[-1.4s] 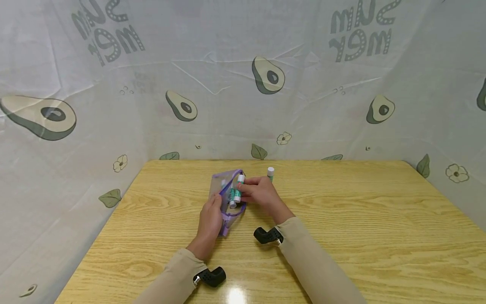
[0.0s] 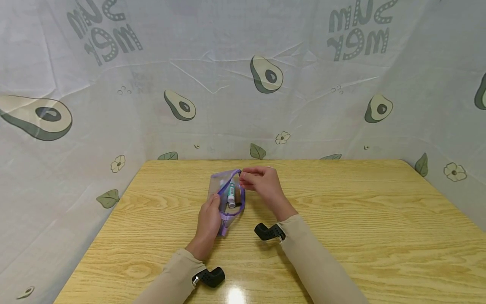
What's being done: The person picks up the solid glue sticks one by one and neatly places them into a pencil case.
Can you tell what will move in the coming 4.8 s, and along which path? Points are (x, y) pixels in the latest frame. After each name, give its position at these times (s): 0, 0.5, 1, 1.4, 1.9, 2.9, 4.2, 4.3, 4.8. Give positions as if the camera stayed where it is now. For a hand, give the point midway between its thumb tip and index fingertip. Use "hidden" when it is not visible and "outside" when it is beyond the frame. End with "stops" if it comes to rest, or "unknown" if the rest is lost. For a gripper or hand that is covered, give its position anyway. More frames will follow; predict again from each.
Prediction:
right hand: (246, 172) (255, 157) (261, 150) (264, 148) (269, 146) (291, 140) (276, 158) (274, 161) (273, 168)

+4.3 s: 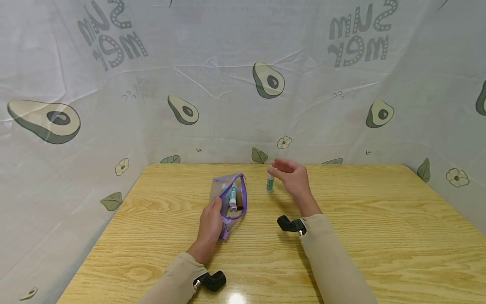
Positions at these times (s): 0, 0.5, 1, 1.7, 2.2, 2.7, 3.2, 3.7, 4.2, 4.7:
green and white glue stick: (270, 182) (270, 182) (270, 181) (269, 181) (263, 180) (250, 184) (242, 188) (239, 190) (239, 197) (238, 198)
right hand: (276, 164) (274, 172) (274, 174) (273, 174) (268, 174) (254, 178) (245, 182) (243, 183) (244, 188) (245, 192)

